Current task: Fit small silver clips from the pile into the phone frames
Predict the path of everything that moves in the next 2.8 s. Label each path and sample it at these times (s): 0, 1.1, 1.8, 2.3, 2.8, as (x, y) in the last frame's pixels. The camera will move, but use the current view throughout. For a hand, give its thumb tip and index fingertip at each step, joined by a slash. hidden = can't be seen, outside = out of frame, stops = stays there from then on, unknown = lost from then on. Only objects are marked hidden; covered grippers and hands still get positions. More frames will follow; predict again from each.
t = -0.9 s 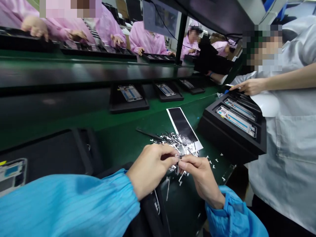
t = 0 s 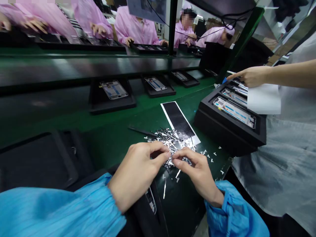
small silver clip strip: (171, 157) (182, 181) (162, 195) (127, 198) outside
left hand: (174, 152)/(171, 160) (174, 183)/(179, 193) (168, 180)/(164, 192) unknown
right hand: (174, 160)/(172, 163) (184, 179)/(185, 192) (208, 156)/(209, 163) unknown

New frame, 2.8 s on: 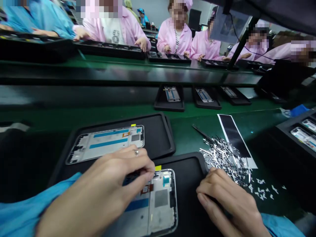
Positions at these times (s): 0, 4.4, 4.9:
left hand: (153, 173)/(147, 185) (141, 169)/(156, 172) (132, 176)/(149, 177)

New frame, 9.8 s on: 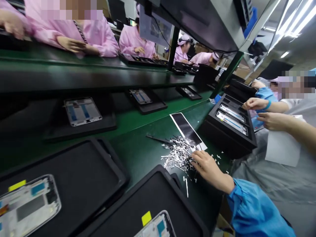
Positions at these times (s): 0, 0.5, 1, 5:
small silver clip strip: hidden (190, 154) (194, 153) (137, 223)
right hand: (189, 161)/(189, 158) (186, 157)/(187, 157) (195, 156)/(192, 147) (167, 211)/(151, 236)

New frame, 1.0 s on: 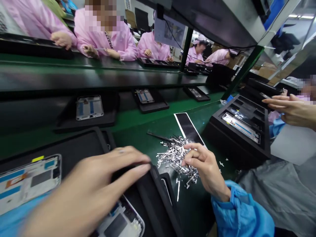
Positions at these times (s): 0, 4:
small silver clip strip: (185, 155) (107, 216)
left hand: (154, 161)/(148, 159) (79, 216)/(98, 228)
right hand: (186, 158)/(184, 149) (138, 212)/(123, 234)

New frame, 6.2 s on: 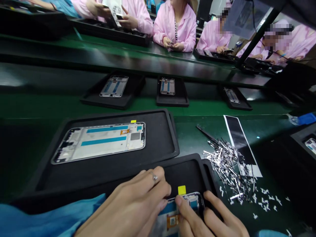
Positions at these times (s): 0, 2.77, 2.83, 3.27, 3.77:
small silver clip strip: hidden hidden hidden (253, 181) (263, 189)

